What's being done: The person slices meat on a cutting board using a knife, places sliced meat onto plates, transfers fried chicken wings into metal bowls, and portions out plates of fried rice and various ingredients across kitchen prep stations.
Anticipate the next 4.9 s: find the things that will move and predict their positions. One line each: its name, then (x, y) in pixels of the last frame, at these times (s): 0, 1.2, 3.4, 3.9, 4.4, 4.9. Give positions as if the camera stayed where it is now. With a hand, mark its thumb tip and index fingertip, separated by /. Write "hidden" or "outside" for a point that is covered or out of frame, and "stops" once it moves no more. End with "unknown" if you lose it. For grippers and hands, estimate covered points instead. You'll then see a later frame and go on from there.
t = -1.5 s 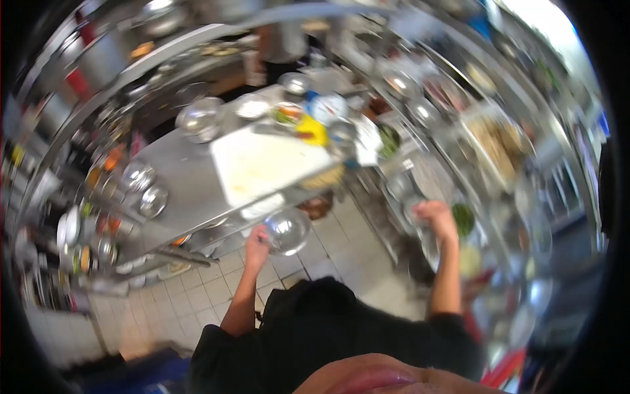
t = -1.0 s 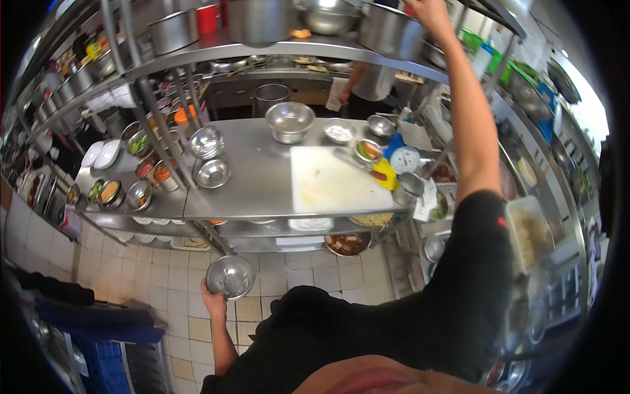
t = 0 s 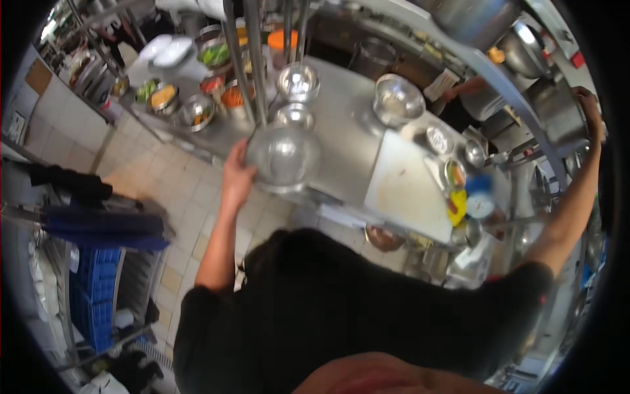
steel mixing bowl: (283, 156) (219, 127) hidden hidden hidden (277, 153)
handful of brown mushroom pieces: hidden (215, 131) hidden hidden hidden (268, 157)
left hand: (252, 170)/(245, 142) (198, 130)/(200, 107) unknown
right hand: (576, 91)/(573, 91) (261, 78)/(264, 79) unknown

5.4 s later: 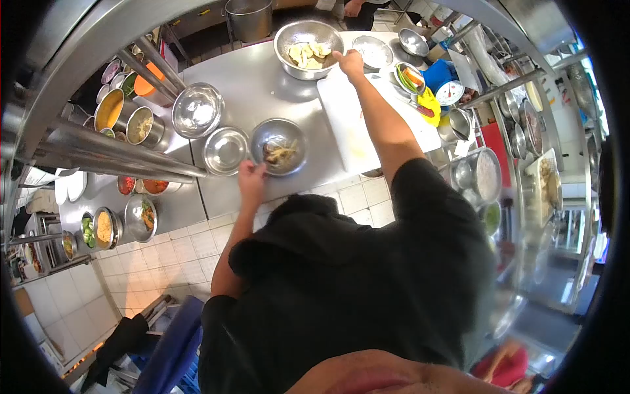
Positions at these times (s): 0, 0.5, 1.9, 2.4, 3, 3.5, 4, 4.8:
steel mixing bowl: (279, 147) (277, 139) (265, 168) (213, 209) (190, 207) stops
large steel colander: (308, 47) (309, 48) (307, 33) (292, 53) stops
bunch of paper order tickets: (40, 178) (40, 178) (40, 178) (40, 178) (40, 178) (40, 178) (40, 178) (45, 154)
left hand: (261, 165)/(256, 165) (266, 158)/(261, 161) (250, 192)/(245, 194) (206, 234)/(204, 235) (144, 255)/(149, 253) (137, 262)/(141, 260) (35, 219)/(34, 203) (21, 207)/(22, 197)
right hand: (335, 55)/(346, 55) (339, 47)/(346, 47) (330, 50)/(326, 54) (226, 199)/(229, 198) (203, 219)/(205, 216) (194, 226)/(202, 222) (208, 221)/(218, 218) (56, 194)/(58, 176)

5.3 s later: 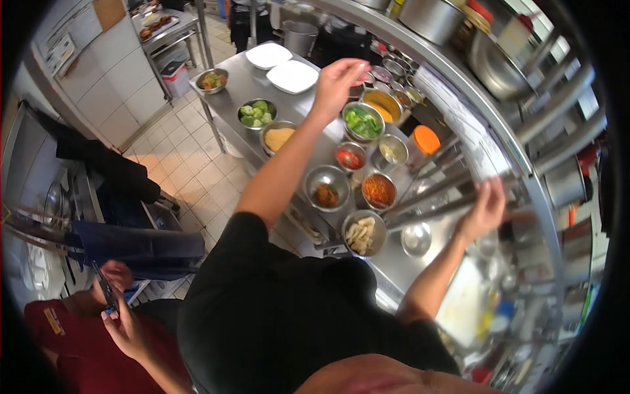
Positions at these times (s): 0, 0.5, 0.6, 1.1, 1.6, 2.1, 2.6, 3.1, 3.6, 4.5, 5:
bunch of paper order tickets: (471, 133) (480, 147) (480, 147) (482, 147) (471, 135) (472, 135) (474, 142) (452, 164) (430, 314) (468, 368) (485, 348)
single paper order ticket: hidden hidden outside (270, 13) (352, 41) (371, 52) (378, 43) hidden hidden hidden hidden
left hand: (358, 63)/(364, 62) outside outside (261, 9)/(259, 9) (343, 29)/(341, 29) (364, 36)/(363, 35) (391, 83)/(392, 72) (438, 165)/(441, 162) (425, 310)/(431, 304) (427, 217)/(429, 206) (434, 245)/(433, 234)
right hand: (489, 185)/(492, 180) (472, 220)/(474, 217) (473, 214)/(477, 212) (489, 181)/(496, 181) (484, 170)/(491, 169) (482, 165)/(486, 164) (469, 150)/(482, 151) (454, 202)/(464, 196) (427, 320)/(428, 317) (472, 369)/(476, 372) (486, 351)/(488, 352)

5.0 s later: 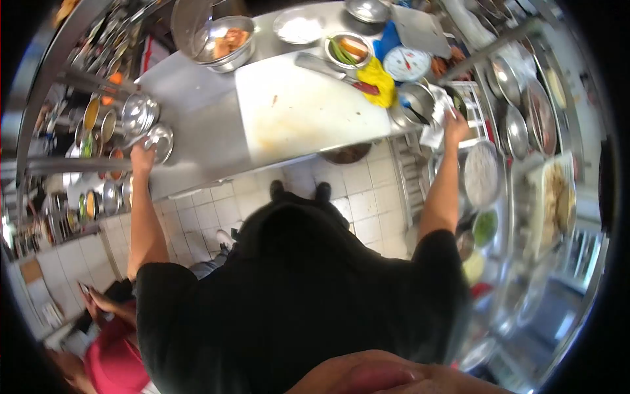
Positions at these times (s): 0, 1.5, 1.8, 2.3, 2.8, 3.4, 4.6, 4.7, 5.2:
steel mixing bowl: (138, 115) (137, 114) (137, 114) (137, 114) (137, 114) (139, 112) (463, 118) (519, 163) (559, 211)
large steel colander: (223, 41) (212, 37) (224, 44) (279, 59) (225, 32) stops
cleaver with red handle: (330, 71) (301, 81) (315, 102) (344, 110) (340, 112) (346, 101) (418, 116) (425, 118) (425, 118)
thick piece of pork belly: (236, 37) (225, 35) (239, 43) (286, 75) (294, 81) stops
narrow piece of pork belly: (222, 47) (211, 45) (222, 57) (278, 95) (276, 112) stops
left hand: (153, 144)/(147, 138) (186, 52)/(188, 50) (191, 63)/(192, 60) (243, 69)/(244, 65) (203, 60)/(202, 60) (149, 125)/(144, 124) (442, 116)/(449, 106) (510, 139)/(522, 122) (554, 195)/(558, 184)
right hand: (446, 110)/(451, 108) (318, 112)/(322, 110) (325, 134)/(331, 135) (342, 140)/(348, 147) (341, 143)/(346, 149) (356, 136)/(359, 131) (547, 224)/(548, 229) (548, 226)/(552, 227) (576, 207)/(579, 201)

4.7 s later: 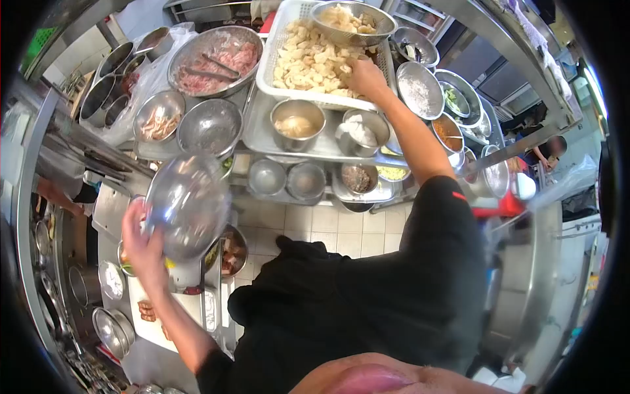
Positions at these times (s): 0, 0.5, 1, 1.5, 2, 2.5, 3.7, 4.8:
steel mixing bowl: (188, 207) (318, 61) stops
left hand: (157, 229)/(139, 205) (293, 68)/(284, 54) (292, 67)/(277, 56) (293, 67)/(288, 66) stops
right hand: (346, 74)/(352, 63) (331, 15)/(327, 7) (345, 30)/(337, 15) (323, 49)/(315, 34) (360, 24)/(356, 19) (344, 26)/(340, 21) (343, 25)/(341, 22) (352, 22)/(352, 19)

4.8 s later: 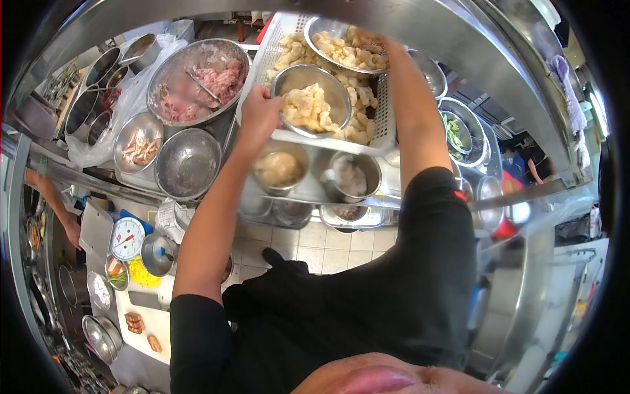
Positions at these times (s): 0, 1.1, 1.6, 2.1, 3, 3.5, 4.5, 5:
steel mixing bowl: (310, 99) (283, 118) (273, 137) (208, 197) (167, 232) (167, 294) (101, 308) (102, 301)
cleaver with red handle: (147, 300) (147, 300) (147, 300) (147, 300) (147, 300) (147, 300) (146, 320) (146, 338)
steel colander of fried pieces: (349, 45) (349, 45) (349, 45) (349, 45) (354, 42) (320, 71) hidden hidden
portion of battered fried pieces: (308, 107) (279, 127) (270, 143) (208, 202) (167, 236) (170, 297) (102, 308) (102, 301)
left hand: (279, 102)/(275, 100) (249, 130)/(244, 129) (241, 152)/(235, 152) (176, 216)/(172, 210) (159, 256)/(153, 261) (168, 309)/(162, 311) (109, 316)/(108, 317) (141, 369)/(139, 366)
right hand: (354, 41)/(354, 37) (294, 116)/(278, 98) (285, 125)/(275, 109) (190, 169)/(176, 166) (372, 40)/(379, 36) (290, 29)/(291, 13) (180, 334)/(180, 332) (184, 356)/(183, 354)

